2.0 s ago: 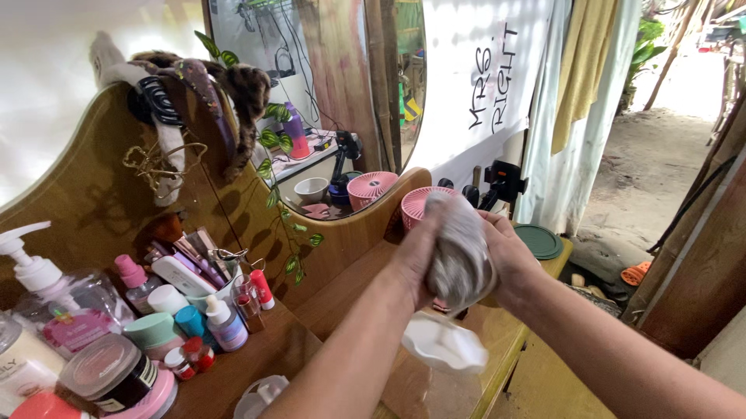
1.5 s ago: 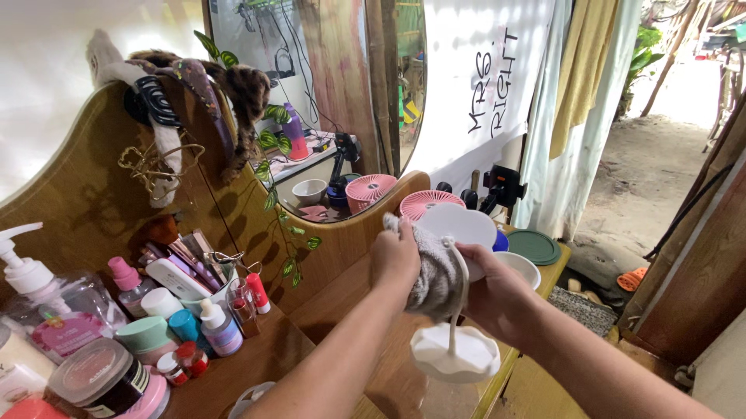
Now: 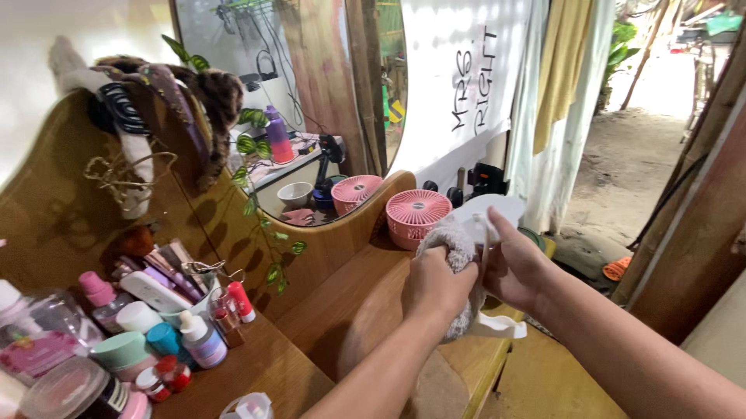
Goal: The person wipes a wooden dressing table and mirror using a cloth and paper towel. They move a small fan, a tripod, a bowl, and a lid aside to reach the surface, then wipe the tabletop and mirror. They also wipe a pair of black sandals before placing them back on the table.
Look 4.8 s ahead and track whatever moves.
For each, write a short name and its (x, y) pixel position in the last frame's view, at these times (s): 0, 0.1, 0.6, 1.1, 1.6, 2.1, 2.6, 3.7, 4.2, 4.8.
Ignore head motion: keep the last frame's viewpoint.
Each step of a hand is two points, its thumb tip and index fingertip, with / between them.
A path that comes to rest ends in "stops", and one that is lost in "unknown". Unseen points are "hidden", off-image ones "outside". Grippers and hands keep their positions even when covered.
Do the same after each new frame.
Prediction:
white flower-shaped stand mirror: (487, 265) (485, 258) (440, 257) (473, 217) (455, 246) (428, 245) (450, 253) (490, 227) (478, 241) (421, 228)
light grey cloth: (455, 268) (455, 262) (417, 233) (429, 284) (468, 343) (485, 326) (445, 359) (465, 350) (460, 346) (369, 354)
left hand: (476, 267)/(459, 260) (476, 265)/(461, 255) (438, 231)/(423, 238) (450, 255)/(451, 274) (485, 300)/(473, 314) (519, 257)/(507, 281) (471, 290)/(474, 297) (478, 277)/(476, 298) (431, 240)/(442, 252) (436, 272)/(427, 263)
right hand: (498, 210)/(458, 230) (492, 208)/(458, 228) (466, 243)/(458, 262) (521, 231)/(474, 248) (513, 254)/(474, 259) (522, 251)/(487, 257) (510, 266)/(469, 280) (535, 264)/(493, 269) (527, 262)/(488, 254) (469, 254)/(429, 251)

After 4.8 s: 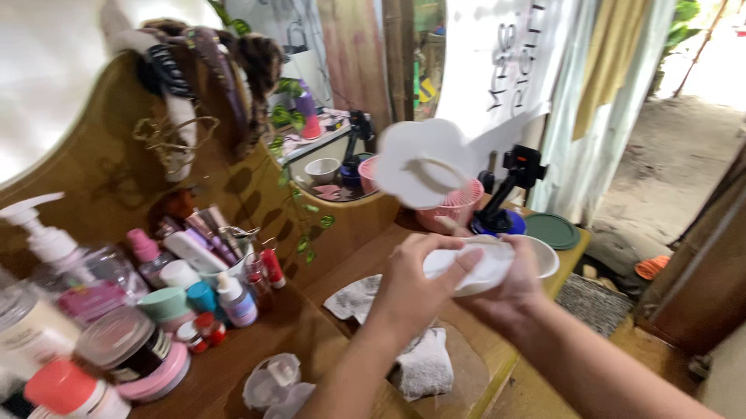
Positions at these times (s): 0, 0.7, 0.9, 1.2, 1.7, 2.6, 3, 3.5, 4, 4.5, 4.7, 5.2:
white flower-shaped stand mirror: (449, 209) (84, 374) (91, 382) (84, 383) (191, 342) (190, 336) (203, 340) (199, 355) (190, 345) stops
gold wristwatch: hidden hidden hidden hidden hidden outside outside outside outside outside (216, 403) (224, 406)
left hand: (465, 253)/(454, 244) (153, 408)/(166, 396) outside/(156, 399) (150, 416)/(161, 400) (181, 396)/(177, 371) (118, 303)/(139, 299) (156, 289)/(170, 288) (118, 389)/(115, 370) outside outside (207, 418)/(201, 406) outside/(205, 396)
right hand: (496, 238)/(454, 234) (212, 371)/(209, 338) (199, 397)/(204, 346) outside/(251, 368) (261, 359)/(257, 333) (254, 403)/(253, 368) (262, 406)/(262, 387) (262, 397)/(264, 374) (266, 387)/(265, 368) (260, 386)/(260, 368) (250, 389)/(246, 365) (255, 399)/(252, 378)

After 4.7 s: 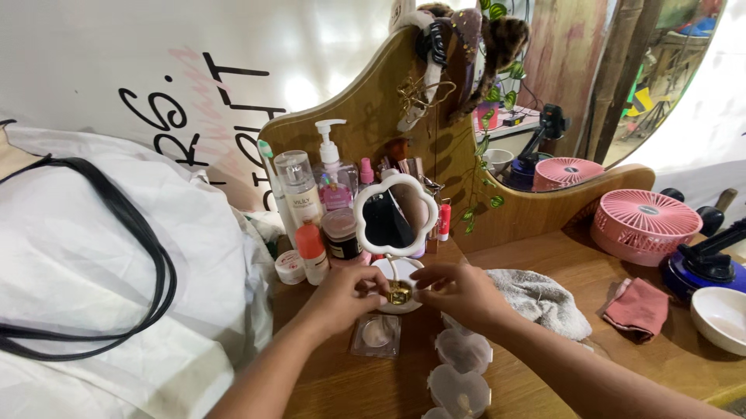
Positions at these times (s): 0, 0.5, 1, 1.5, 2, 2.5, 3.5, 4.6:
light grey cloth: (541, 305) (541, 305) (541, 305) (541, 305) (541, 305) (511, 292) (510, 269) (555, 230)
left hand: (385, 301)/(382, 292) (396, 312)/(386, 286) (396, 317)/(391, 292) (454, 290)/(450, 270) (497, 270)/(497, 257) (519, 250)/(517, 242) (497, 246)/(493, 231) (519, 245)/(506, 232)
right hand: (418, 296)/(417, 280) (417, 306)/(415, 292) (424, 298)/(423, 283) (492, 283)/(493, 252) (537, 355)/(530, 298) (501, 344)/(489, 298) (476, 301)/(462, 279) (542, 266)/(526, 252)

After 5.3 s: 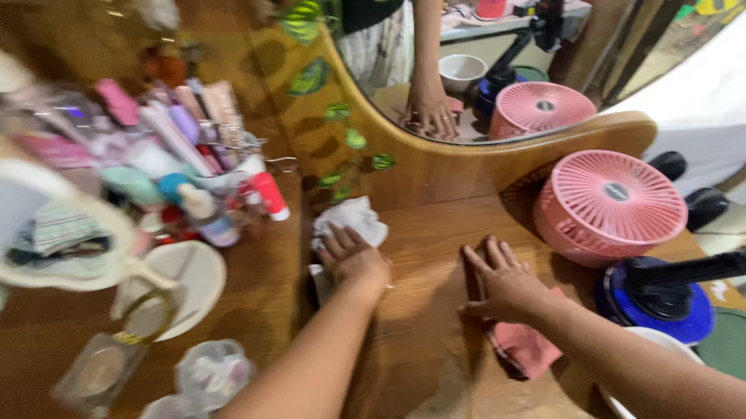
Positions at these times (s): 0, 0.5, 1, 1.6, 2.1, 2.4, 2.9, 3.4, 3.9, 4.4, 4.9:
light grey cloth: (347, 233) (347, 240) (366, 256) (444, 247) (443, 273) (365, 274) (347, 253) (332, 258) (331, 259) (357, 273) (408, 229)
dusty pink cloth: (528, 341) (528, 341) (528, 341) (528, 341) (528, 341) (528, 341) (528, 341) (528, 341) (528, 341) (528, 341) (518, 315)
left hand: (378, 257)/(340, 226) (361, 250)/(345, 230) (372, 255)/(359, 231) (415, 245)/(416, 222) (426, 241)/(428, 228) (383, 287)/(362, 256) (357, 249)/(338, 229) (339, 253)/(316, 233) (337, 254)/(317, 230) (374, 270)/(359, 239) (431, 238)/(430, 218)
right hand: (454, 310)/(457, 241) (452, 323)/(449, 246) (450, 324)/(448, 245) (457, 319)/(457, 246) (459, 323)/(459, 243) (469, 318)/(461, 242) (469, 296)/(455, 240) (469, 296)/(457, 240) (469, 295)/(457, 239) (488, 274)/(485, 258) (522, 260)/(516, 263)

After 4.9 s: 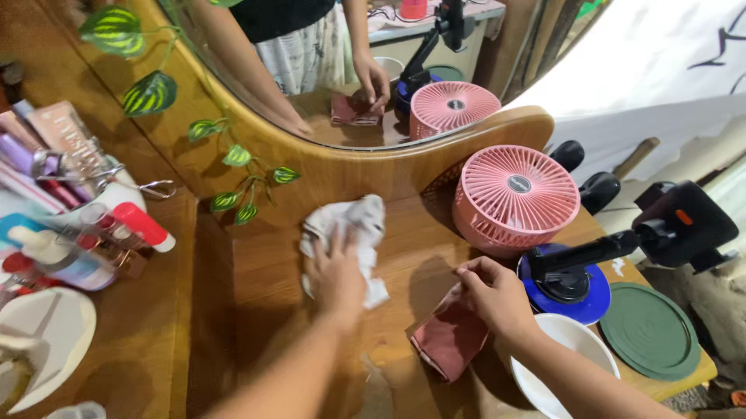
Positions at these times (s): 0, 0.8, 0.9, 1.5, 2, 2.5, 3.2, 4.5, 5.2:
light grey cloth: (345, 244) (296, 277) (281, 274) (284, 264) (311, 257) (310, 282) (282, 254) (385, 344) (385, 344)
dusty pink cloth: (452, 334) (428, 235) (430, 190) (432, 269) (449, 260) (441, 264) (447, 256) (448, 213) (455, 202)
small round pink fan: (515, 198) (515, 198) (515, 198) (515, 198) (515, 198) (515, 198) (515, 198) (515, 198) (489, 204)
left hand: (369, 253)/(368, 231) (311, 296)/(308, 268) (303, 291)/(294, 260) (303, 255)/(284, 237) (345, 281)/(321, 243) (313, 284)/(304, 265) (308, 254)/(289, 235) (441, 196)/(442, 198) (470, 186)/(424, 188)
right hand: (460, 273)/(455, 276) (449, 243)/(453, 233) (442, 223)/(449, 211) (433, 255)/(436, 253) (458, 243)/(464, 227) (438, 247)/(439, 244) (453, 225)/(439, 230) (489, 197)/(483, 196) (517, 181)/(508, 188)

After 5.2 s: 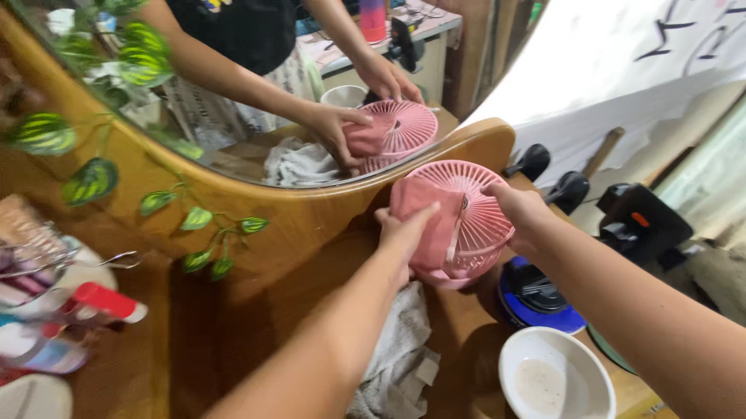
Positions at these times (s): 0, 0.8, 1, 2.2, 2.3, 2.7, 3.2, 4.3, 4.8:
light grey cloth: (394, 361) (394, 361) (394, 361) (394, 361) (394, 361) (394, 361) (394, 361) (366, 381) (330, 331)
dusty pink cloth: (427, 221) (363, 280) (372, 274) outside hidden hidden hidden outside (216, 374)
small round pink fan: (457, 221) (391, 263) (394, 253) outside outside outside outside stops
left hand: (438, 204)/(397, 210) (361, 262)/(321, 272) (361, 257)/(319, 259) unknown
right hand: (487, 189)/(482, 196) (423, 236)/(421, 253) (433, 229)/(428, 240) outside outside outside outside (391, 377)/(371, 349) (351, 317)/(351, 304)

